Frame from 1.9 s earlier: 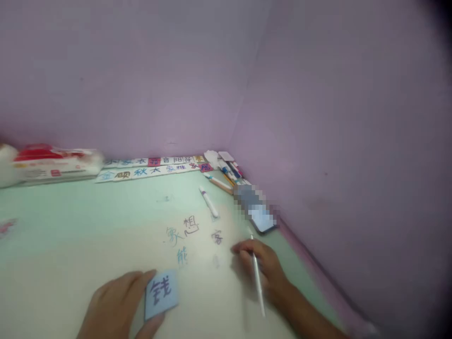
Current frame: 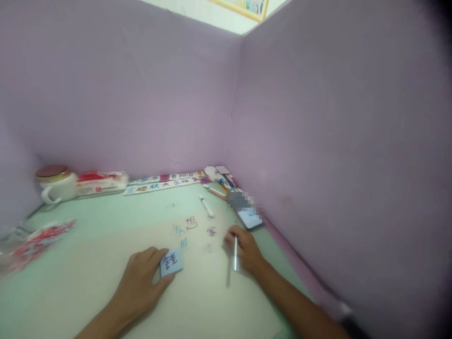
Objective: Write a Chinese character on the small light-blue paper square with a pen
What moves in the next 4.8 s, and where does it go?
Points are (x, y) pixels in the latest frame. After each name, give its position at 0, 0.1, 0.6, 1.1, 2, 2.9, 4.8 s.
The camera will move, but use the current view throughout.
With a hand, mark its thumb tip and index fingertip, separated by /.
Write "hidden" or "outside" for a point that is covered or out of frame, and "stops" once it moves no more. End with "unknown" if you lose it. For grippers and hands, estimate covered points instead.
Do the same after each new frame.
thin silver-white pen: (236, 252) (236, 251) (235, 251) (236, 250) (239, 249) (209, 234) hidden
right hand: (229, 235)/(229, 240) (229, 235)/(229, 240) (229, 235)/(229, 240) (229, 234)/(229, 238) (230, 233)/(230, 239) (196, 233)/(184, 244) unknown

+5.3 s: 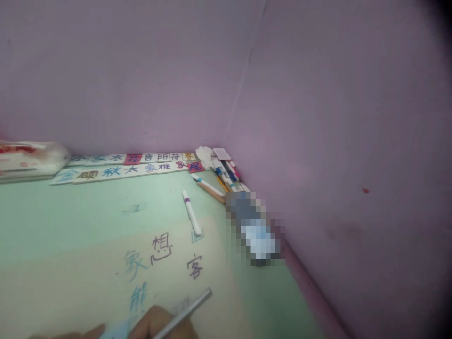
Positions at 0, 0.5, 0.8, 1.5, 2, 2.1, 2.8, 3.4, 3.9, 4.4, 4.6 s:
thin silver-white pen: hidden (167, 313) (165, 312) (147, 322) (153, 300) (152, 302) (152, 299) (158, 301) (154, 302) (147, 307) (148, 308)

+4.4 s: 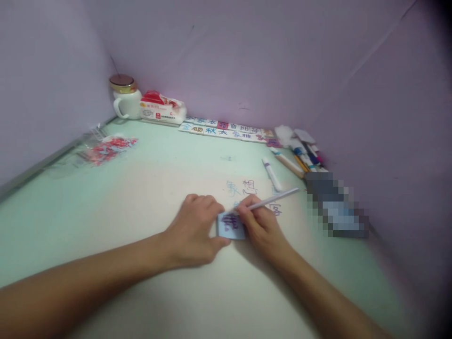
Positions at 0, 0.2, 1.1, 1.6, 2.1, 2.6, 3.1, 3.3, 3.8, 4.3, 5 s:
thin silver-white pen: (261, 202) (261, 204) (261, 203) (261, 202) (261, 201) (262, 201) (264, 201) (264, 200) (271, 205) (269, 211) (266, 215)

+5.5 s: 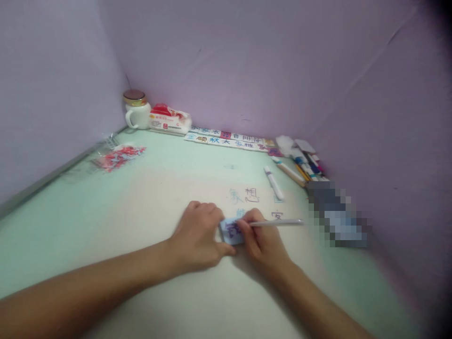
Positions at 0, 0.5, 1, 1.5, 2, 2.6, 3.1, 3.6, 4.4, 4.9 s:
left hand: (233, 247)/(221, 231) (233, 247)/(220, 231) (235, 247)/(220, 230) (234, 249)/(221, 231) (229, 244)/(231, 223) stops

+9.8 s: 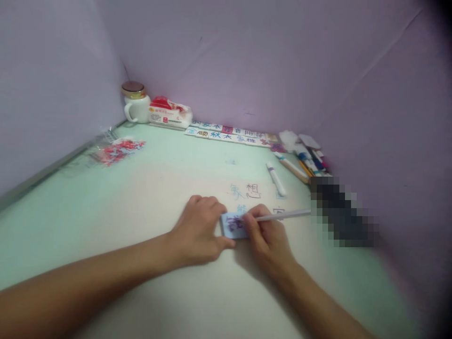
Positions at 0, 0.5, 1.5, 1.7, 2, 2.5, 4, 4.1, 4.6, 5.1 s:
left hand: (234, 243)/(225, 222) (235, 244)/(226, 221) (237, 243)/(224, 222) (237, 244)/(224, 222) (237, 243)/(224, 223) (238, 244)/(224, 222) (238, 243)/(223, 222) (238, 243)/(223, 221) (243, 241)/(221, 224) (230, 243)/(246, 213)

